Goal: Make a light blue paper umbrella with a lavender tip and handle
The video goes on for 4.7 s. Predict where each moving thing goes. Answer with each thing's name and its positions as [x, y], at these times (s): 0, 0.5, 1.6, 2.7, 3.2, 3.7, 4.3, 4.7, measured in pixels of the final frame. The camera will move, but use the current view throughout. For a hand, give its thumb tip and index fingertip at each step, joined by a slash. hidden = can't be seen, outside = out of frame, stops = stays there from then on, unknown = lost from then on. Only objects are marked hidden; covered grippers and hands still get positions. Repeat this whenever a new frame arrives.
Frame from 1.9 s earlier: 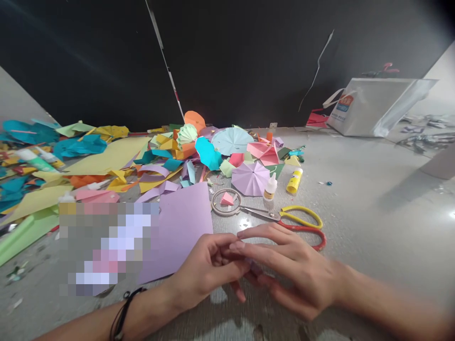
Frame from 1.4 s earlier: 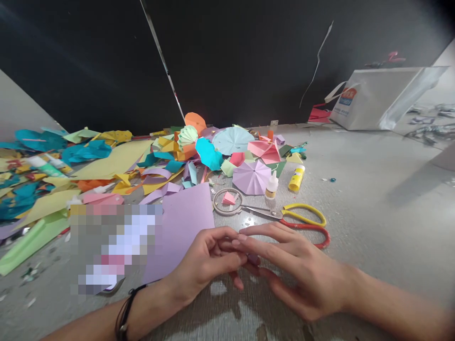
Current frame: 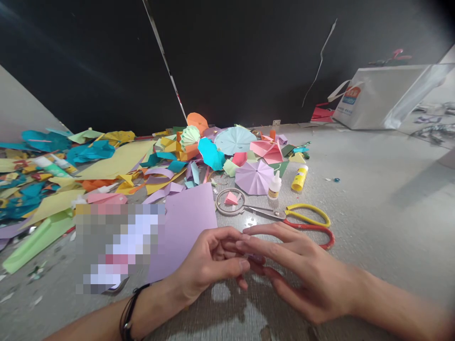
small lavender paper strip: [257, 259] [256, 258] [257, 258] [253, 257] [254, 259] [257, 263] [261, 269] [260, 268]
left hand: [254, 266]/[254, 247] [251, 258]/[255, 249] [257, 265]/[256, 248] [262, 261]/[251, 253] [262, 264]/[252, 256] unknown

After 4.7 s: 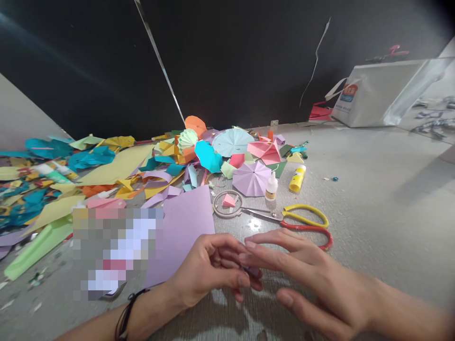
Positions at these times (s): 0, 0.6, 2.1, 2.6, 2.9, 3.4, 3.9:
small lavender paper strip: [254, 272] [253, 271] [253, 273] [257, 283] [258, 287] [255, 285] [253, 281]
left hand: [256, 285]/[249, 260] [253, 282]/[253, 259] [257, 280]/[258, 270] [261, 296]/[264, 285] [262, 300]/[263, 293] [259, 296]/[258, 287] [258, 292]/[259, 286]
right hand: [282, 300]/[247, 248] [283, 298]/[247, 253] [254, 281]/[261, 283] [258, 287]/[266, 291] [260, 293]/[267, 293] [258, 292]/[263, 291] [251, 285]/[260, 291]

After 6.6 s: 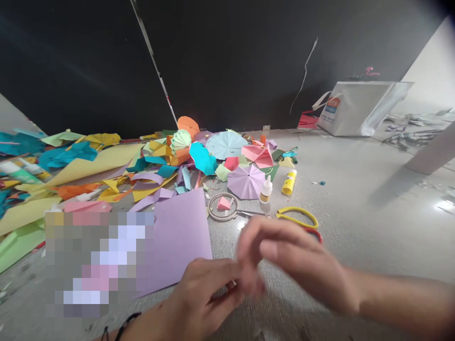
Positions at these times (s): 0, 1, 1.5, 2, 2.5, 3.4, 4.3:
small lavender paper strip: hidden [252, 284] [252, 284] [252, 283] [251, 280] [253, 276] [254, 273]
right hand: [257, 248]/[246, 261] [256, 288]/[247, 262] [254, 289]/[249, 264] [252, 291]/[248, 265] [252, 291]/[249, 265] [250, 284]/[252, 261] [255, 284]/[252, 258]

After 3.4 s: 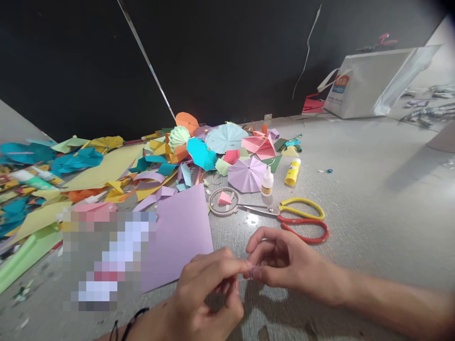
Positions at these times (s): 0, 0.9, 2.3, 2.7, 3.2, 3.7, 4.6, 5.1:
small lavender paper strip: [252, 273] [253, 269] [246, 268] [244, 269] [238, 260] [241, 260] [247, 260] [248, 272]
left hand: [230, 283]/[254, 274] [244, 282]/[256, 265] [238, 269]/[248, 272] [236, 268]/[246, 273] [230, 260]/[238, 265] [230, 257]/[235, 263] [251, 267]/[247, 276] [254, 282]/[248, 279]
right hand: [249, 282]/[252, 257] [253, 282]/[252, 254] [251, 279]/[243, 253] [256, 271]/[245, 250] [266, 271]/[248, 245] [269, 260]/[247, 244] [287, 250]/[266, 242] [296, 246]/[274, 240]

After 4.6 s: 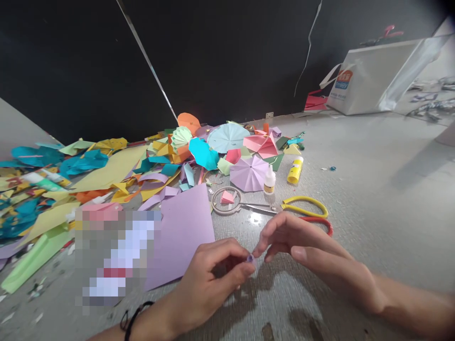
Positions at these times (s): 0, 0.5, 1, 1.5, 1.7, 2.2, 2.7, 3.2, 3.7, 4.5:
small lavender paper strip: [250, 258] [251, 269] [252, 266] [248, 263] [250, 263] [251, 265] [244, 239] [241, 234] hidden hidden
left hand: [254, 265]/[250, 274] [257, 279]/[251, 277] [252, 274]/[260, 266] [247, 266]/[263, 266] [249, 266]/[262, 266] [257, 272]/[260, 265] [258, 261]/[249, 238] [255, 261]/[246, 231] [221, 218]/[236, 212] [203, 217]/[232, 205]
right hand: [289, 248]/[268, 240] [299, 244]/[276, 238] [302, 253]/[271, 245] [291, 260]/[267, 248] [275, 264]/[268, 249] [273, 254]/[269, 264] [277, 249]/[270, 260] [275, 251]/[268, 261] [276, 254]/[271, 265] [275, 260]/[270, 271]

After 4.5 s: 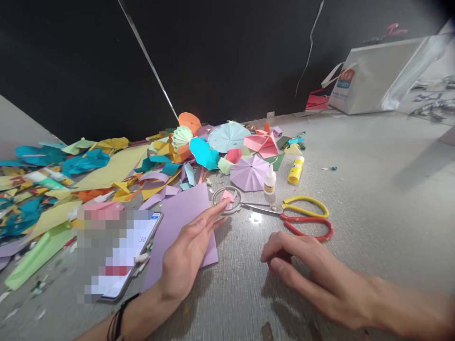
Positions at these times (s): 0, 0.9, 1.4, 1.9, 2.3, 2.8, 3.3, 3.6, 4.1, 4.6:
left hand: [203, 216]/[232, 205] [201, 215]/[231, 209] [200, 218]/[233, 215] [204, 217]/[226, 204] [209, 220]/[234, 213] [246, 249]/[245, 247] [242, 238]/[249, 259] [250, 253]/[246, 267] [252, 259]/[259, 274] [249, 253]/[242, 264]
right hand: [275, 259]/[270, 270] [274, 267]/[269, 273] [276, 269]/[268, 276] [274, 268]/[269, 277] [275, 270]/[270, 278] [268, 268]/[268, 266] [262, 249]/[258, 229] [262, 255]/[254, 226] [264, 253]/[254, 231] [266, 244]/[259, 241]

